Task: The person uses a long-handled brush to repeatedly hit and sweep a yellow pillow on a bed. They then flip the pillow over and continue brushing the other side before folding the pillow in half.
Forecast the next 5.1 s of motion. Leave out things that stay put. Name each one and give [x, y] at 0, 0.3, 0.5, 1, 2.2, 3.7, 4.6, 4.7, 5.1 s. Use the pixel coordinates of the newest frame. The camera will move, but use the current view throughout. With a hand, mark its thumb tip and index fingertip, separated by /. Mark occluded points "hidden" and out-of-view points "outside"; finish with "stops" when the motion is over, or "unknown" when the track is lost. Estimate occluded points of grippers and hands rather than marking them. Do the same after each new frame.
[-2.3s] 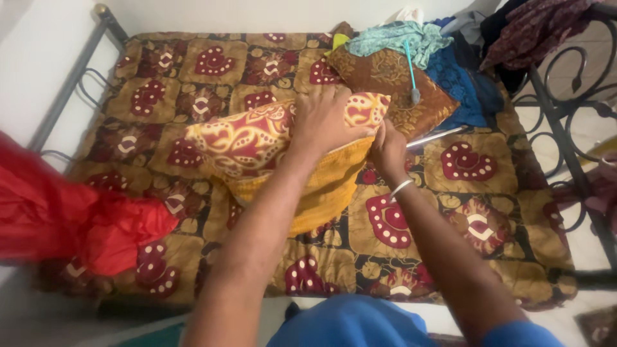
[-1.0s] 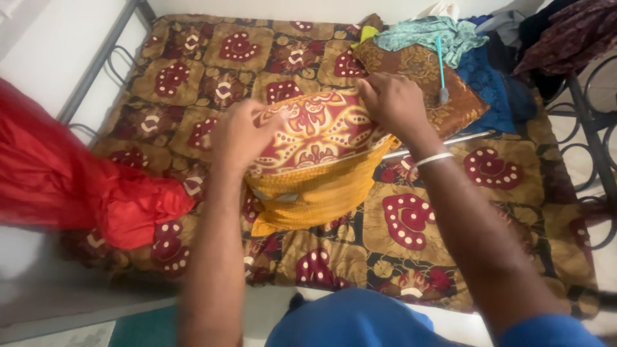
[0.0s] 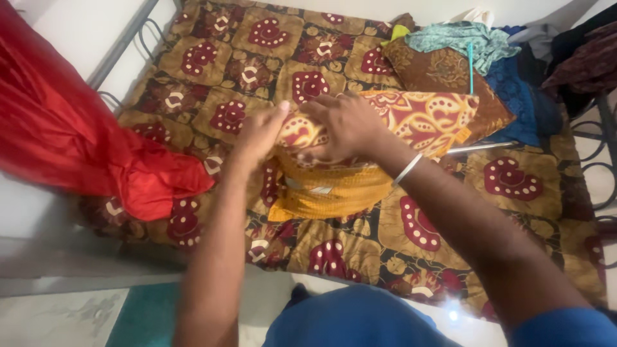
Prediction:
red and cream patterned pillow: [376, 130] [383, 128] [382, 127] [387, 129] [402, 135] [362, 114] [377, 131] [373, 126] [354, 141]
yellow pillowcase: [333, 191] [329, 194] [332, 194] [342, 197] [336, 205] [373, 182] [374, 185] [366, 188] [351, 197]
left hand: [282, 108]/[290, 125] [272, 135]/[279, 132] [297, 162]/[294, 148] [312, 184]/[306, 171] [348, 146]/[329, 106] [447, 99]/[447, 89] [386, 106]/[362, 97] [349, 92]/[322, 95] [323, 107]/[310, 116]
right hand: [300, 160]/[304, 113] [301, 154]/[307, 108] [298, 140]/[307, 111] [298, 138]/[317, 114] [315, 129]/[328, 118] [419, 126]/[414, 124] [433, 85]/[425, 93] [433, 84]/[428, 92] [346, 121]/[360, 96]

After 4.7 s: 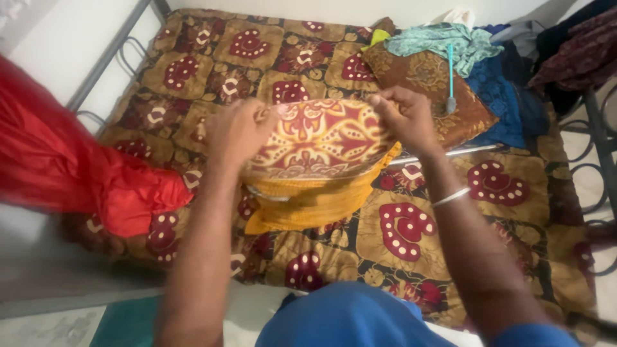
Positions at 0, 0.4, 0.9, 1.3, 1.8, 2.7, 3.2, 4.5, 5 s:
red and cream patterned pillow: [318, 140] [296, 156] [322, 142] [311, 138] [302, 140] [326, 142] [308, 142] [297, 145] [276, 149]
yellow pillowcase: [313, 202] [295, 212] [289, 206] [290, 203] [296, 204] [297, 204] [344, 198] [337, 201] [330, 198]
left hand: [287, 108]/[266, 110] [259, 123]/[257, 131] [230, 153]/[240, 159] [245, 159]/[249, 159] [246, 174]/[246, 171] [258, 120]/[262, 119] [401, 159]/[386, 90] [397, 138]/[384, 129] [373, 133]/[350, 101]
right hand: [376, 96]/[375, 104] [282, 137]/[300, 110] [239, 162]/[245, 115] [244, 155]/[247, 117] [243, 163]/[251, 127] [425, 95]/[404, 104] [446, 113]/[412, 107] [376, 162]/[377, 167] [381, 106]/[361, 109]

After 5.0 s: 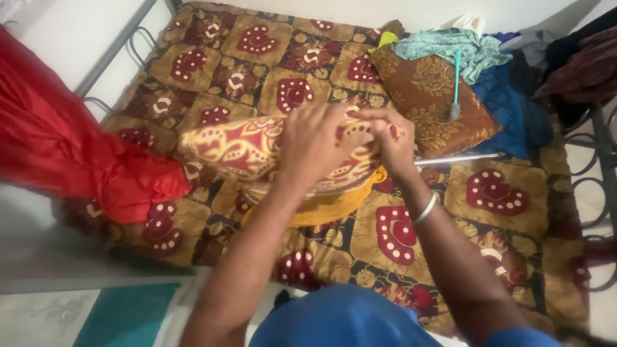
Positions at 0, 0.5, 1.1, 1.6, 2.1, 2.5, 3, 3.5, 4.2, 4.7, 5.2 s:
red and cream patterned pillow: [275, 152] [294, 154] [317, 150] [320, 150] [319, 163] [327, 150] [312, 147] [318, 149] [315, 143] [315, 139] [319, 145]
yellow pillowcase: [328, 205] [292, 211] [289, 210] [300, 204] [309, 212] [264, 206] [279, 212] [291, 214] [307, 210] [311, 209] [309, 215]
left hand: [375, 142]/[352, 107] [213, 112]/[229, 126] [236, 139]/[249, 139] [256, 155]/[266, 162] [275, 175]/[276, 185] [297, 169]/[301, 134] [257, 137]/[265, 119] [253, 132]/[259, 120] [259, 150]/[239, 120] [276, 175]/[260, 146] [275, 191]/[262, 172]
right hand: [385, 114]/[364, 114] [369, 97]/[372, 109] [225, 160]/[238, 132] [250, 148]/[269, 125] [313, 130]/[336, 113] [313, 127]/[322, 110] [375, 109]/[388, 104] [408, 90]/[404, 102] [375, 135]/[381, 126] [364, 164]/[373, 134] [364, 181]/[368, 160]

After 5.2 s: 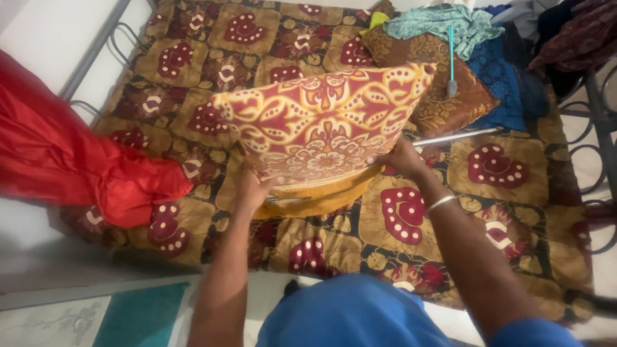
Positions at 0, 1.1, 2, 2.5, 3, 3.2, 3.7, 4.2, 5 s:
red and cream patterned pillow: [323, 130] [271, 134] [298, 118] [273, 144] [313, 181] [313, 180] [311, 183] [311, 182] [307, 180]
yellow pillowcase: [318, 200] [334, 202] [347, 177] [393, 151] [398, 179] [395, 178] [395, 171] [399, 173] [394, 179]
left hand: [282, 180]/[267, 162] [358, 129]/[325, 83] [322, 101]/[334, 88] [187, 103]/[191, 102] [289, 179]/[297, 162] [320, 180]/[310, 142] [325, 184]/[327, 151] [332, 190]/[328, 147] [328, 195]/[325, 157]
right hand: [371, 162]/[373, 142] [348, 186]/[354, 161] [364, 177]/[367, 165] [413, 136]/[422, 132] [400, 167]/[405, 163] [391, 168]/[394, 171] [353, 153]/[355, 138] [360, 150]/[371, 151] [393, 165]/[398, 167]

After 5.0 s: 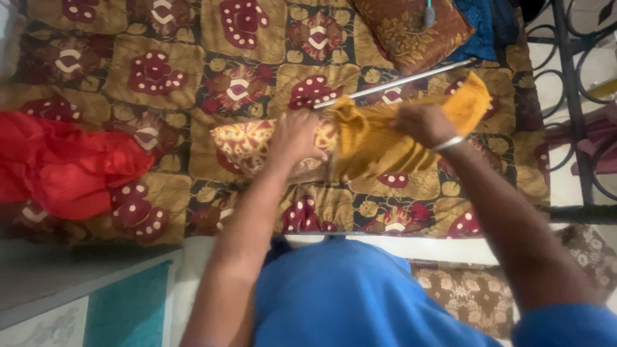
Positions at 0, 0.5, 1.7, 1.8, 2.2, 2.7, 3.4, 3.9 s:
red and cream patterned pillow: [299, 147] [304, 149] [311, 206] [311, 205] [306, 170] [294, 152] [300, 152] [299, 169]
yellow pillowcase: [395, 135] [418, 130] [401, 210] [406, 212] [405, 173] [402, 134] [395, 116] [404, 135]
left hand: [327, 161]/[315, 117] [323, 159]/[320, 119] [258, 184]/[268, 189] [259, 185]/[267, 186] [254, 175]/[246, 160] [210, 152]/[217, 141] [227, 164]/[232, 164] [337, 175]/[317, 131]
right hand: [395, 120]/[398, 121] [345, 149]/[350, 120] [442, 200]/[438, 208] [442, 202]/[444, 215] [446, 182]/[452, 185] [478, 140]/[458, 139] [351, 107]/[367, 98] [353, 127]/[372, 136]

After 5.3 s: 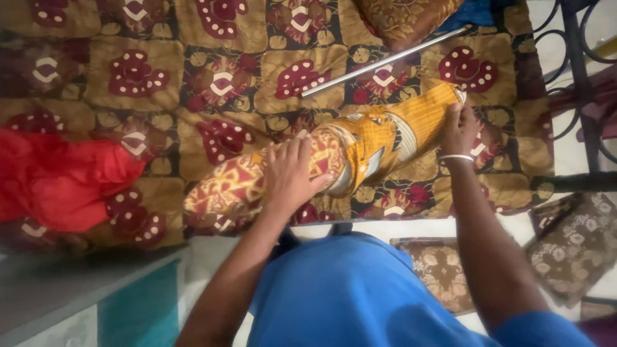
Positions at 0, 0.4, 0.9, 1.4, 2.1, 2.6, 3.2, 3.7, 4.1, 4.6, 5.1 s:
red and cream patterned pillow: [289, 172] [292, 171] [295, 173] [296, 175] [294, 180] [292, 218] [250, 144] [260, 144] [259, 121] stops
yellow pillowcase: [397, 135] [392, 131] [403, 139] [400, 140] [398, 148] [386, 191] [394, 113] [380, 128] [366, 102] [367, 99] [389, 99]
left hand: [331, 181]/[308, 136] [350, 175]/[329, 123] [348, 179]/[332, 131] [346, 178]/[327, 128] [325, 168]/[310, 150] [230, 212]/[222, 213] [168, 181]/[175, 165] [199, 142]/[173, 135] [297, 145]/[272, 94] [290, 132]/[271, 86] [284, 130]/[268, 90]
right hand: [455, 105]/[449, 105] [451, 85]/[455, 87] [488, 104]/[486, 111] [433, 112]/[442, 95] [458, 93]/[458, 113] [412, 156]/[401, 164] [429, 139]/[428, 131] [425, 128]/[426, 111] [381, 106]/[390, 86] [378, 89]/[376, 90] [466, 76]/[466, 77]

